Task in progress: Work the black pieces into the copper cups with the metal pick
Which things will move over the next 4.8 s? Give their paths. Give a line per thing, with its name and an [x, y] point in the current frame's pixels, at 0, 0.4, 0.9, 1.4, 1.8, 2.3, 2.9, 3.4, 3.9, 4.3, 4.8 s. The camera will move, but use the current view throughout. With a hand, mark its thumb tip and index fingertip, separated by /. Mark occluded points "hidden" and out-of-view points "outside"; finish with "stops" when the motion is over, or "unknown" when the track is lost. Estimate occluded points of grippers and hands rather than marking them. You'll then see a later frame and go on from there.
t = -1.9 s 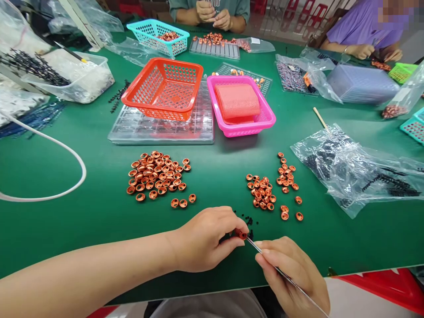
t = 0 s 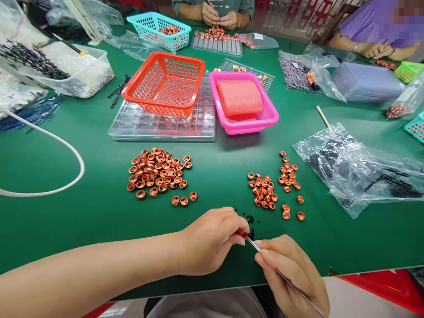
metal tweezers pick: [285, 277] [292, 281] [297, 284] [295, 284] [294, 284] [296, 285] [295, 284] [288, 286] [313, 288] stops
left hand: [195, 234]/[199, 241] [198, 235]/[202, 238] [200, 239]/[204, 238] [201, 240]/[204, 237] [199, 238]/[204, 237] [199, 240]/[203, 239] [199, 238]/[203, 240] [196, 236]/[201, 242] [200, 239]/[202, 241] stops
right hand: [218, 261]/[214, 256] [217, 257]/[216, 255] [220, 257]/[219, 255] [219, 259]/[219, 254] [218, 258]/[218, 254] [219, 258]/[219, 256] [217, 259]/[218, 256] [216, 261]/[214, 258] [227, 257]/[229, 259] [230, 260]/[232, 260] [228, 259]/[228, 259]

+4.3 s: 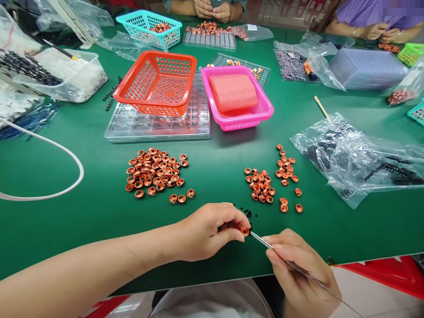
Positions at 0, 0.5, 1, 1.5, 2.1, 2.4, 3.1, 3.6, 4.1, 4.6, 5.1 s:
metal tweezers pick: [305, 272] [305, 274] [314, 273] [314, 271] [321, 258] [306, 249] [304, 253] [304, 253] [303, 254] [302, 258] [307, 276]
copper cup: [244, 231] [244, 231] [199, 198] stops
copper cup: [248, 178] [248, 178] [248, 178] [256, 182] [239, 225] [240, 221] [238, 219] [239, 217] [240, 219] [240, 220] [243, 226]
left hand: [196, 234]/[200, 236] [198, 234]/[202, 235] [140, 191]/[151, 192] [200, 180]/[200, 181] [187, 230]/[197, 221] [193, 224]/[198, 219] [190, 219]/[200, 217] [196, 222]/[201, 213] [191, 222]/[198, 218] [192, 223]/[197, 219] [195, 233]/[198, 228]
right hand: [227, 252]/[227, 251] [225, 251]/[224, 251] [225, 249]/[229, 247] [224, 246]/[228, 244] [231, 239]/[235, 235] [223, 234]/[224, 231] [221, 239]/[221, 239] [221, 237]/[222, 236] [221, 237]/[221, 234] [220, 239]/[220, 237] [223, 250]/[226, 251]

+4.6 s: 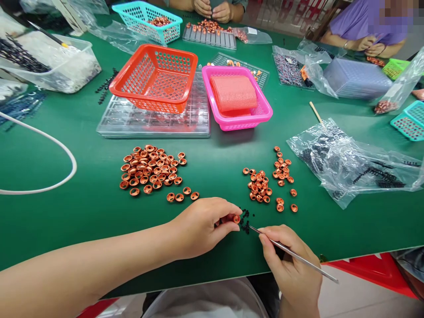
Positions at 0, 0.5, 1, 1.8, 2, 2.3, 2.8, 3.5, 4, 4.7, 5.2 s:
metal tweezers pick: [293, 254] [299, 271] [288, 266] [282, 268] [279, 268] [280, 270] [284, 272] [285, 275] [290, 271] [288, 271] [285, 270]
copper cup: [236, 219] [239, 226] [237, 226] [235, 226] [235, 226] [235, 228] [234, 231] stops
left hand: [190, 222]/[195, 219] [193, 232]/[196, 227] unknown
right hand: [217, 238]/[217, 236] [220, 248]/[223, 249] [210, 247]/[210, 244] [209, 246]/[208, 246] [208, 248]/[210, 247] [207, 247]/[208, 247] [210, 250]/[208, 249] [208, 249]/[211, 250] [216, 247]/[217, 247] [211, 249]/[212, 247] [209, 248]/[210, 246]

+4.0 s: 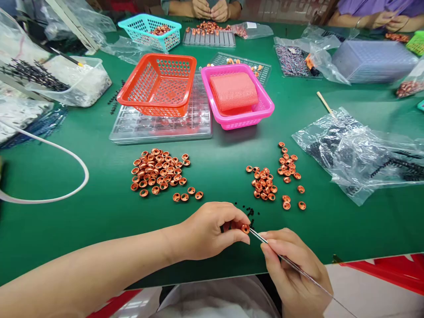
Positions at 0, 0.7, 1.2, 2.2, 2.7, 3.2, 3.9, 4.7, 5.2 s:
metal tweezers pick: [302, 272] [300, 272] [297, 271] [291, 274] [296, 276] [295, 274] [295, 273] [300, 280] [300, 277]
right hand: [221, 246]/[221, 245] [216, 248]/[217, 246] [215, 246]/[214, 245] [213, 248]/[212, 247] [214, 246]/[214, 245] [214, 246]/[215, 246] [214, 249]/[213, 247] [213, 247]/[213, 246] [217, 248]/[219, 246]

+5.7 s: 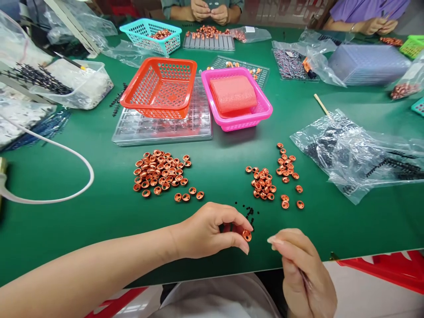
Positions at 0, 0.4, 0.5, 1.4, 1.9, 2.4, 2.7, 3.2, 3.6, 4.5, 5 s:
metal tweezers pick: [305, 278] [282, 288] [281, 287] [273, 285] [271, 283] [282, 284] [316, 269] [316, 269] [304, 261] [276, 278] [277, 279]
copper cup: [246, 236] [246, 245] [246, 245] [245, 245] [243, 244] [247, 242] [247, 238] [249, 237] [230, 207] [247, 241] [246, 243]
left hand: [208, 250]/[204, 238] [207, 264]/[205, 249] [206, 264]/[205, 251] [200, 249]/[205, 253] [196, 247]/[203, 253] [200, 249]/[204, 250] [202, 248]/[202, 240] [203, 249]/[202, 239] [187, 216]/[186, 214] [204, 247]/[205, 249] [203, 247]/[206, 251]
right hand: [238, 258]/[226, 244] [211, 257]/[202, 253] [210, 258]/[201, 254] [210, 264]/[196, 253] [211, 267]/[196, 254] [209, 254]/[201, 254] [231, 242]/[232, 240] [231, 238]/[231, 237] [227, 238]/[226, 235] [208, 251]/[200, 249] [210, 258]/[198, 250]

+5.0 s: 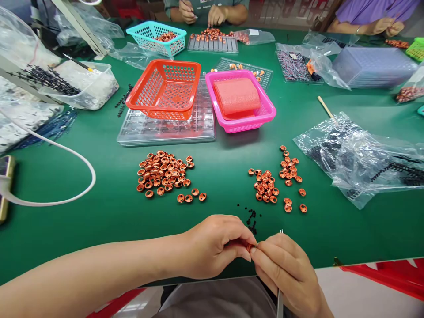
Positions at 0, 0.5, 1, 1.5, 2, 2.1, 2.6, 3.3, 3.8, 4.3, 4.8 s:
metal tweezers pick: [281, 286] [281, 287] [274, 283] [283, 286] [297, 286] [296, 285] [293, 284] [337, 250] [336, 252] [334, 257] [334, 260]
bunch of copper cups: [266, 186] [266, 186] [266, 186] [266, 186] [266, 186] [266, 186] [291, 203] [284, 201] stops
left hand: [205, 251]/[209, 255] [204, 252]/[209, 258] [200, 250]/[205, 257] [156, 201]/[163, 201] [200, 184]/[205, 168] [215, 179]/[217, 162] [254, 193]/[253, 175] [196, 201]/[201, 198] [190, 202]/[191, 207] [189, 212]/[198, 199] [204, 251]/[209, 205]
right hand: [212, 262]/[201, 254] [209, 263]/[200, 260] [206, 256]/[199, 257] [214, 246]/[210, 247] [223, 239]/[222, 240] [223, 238]/[222, 240] [224, 239]/[222, 239] [258, 231]/[242, 224] [260, 234]/[245, 226] [257, 236]/[243, 231] [256, 236]/[242, 232]

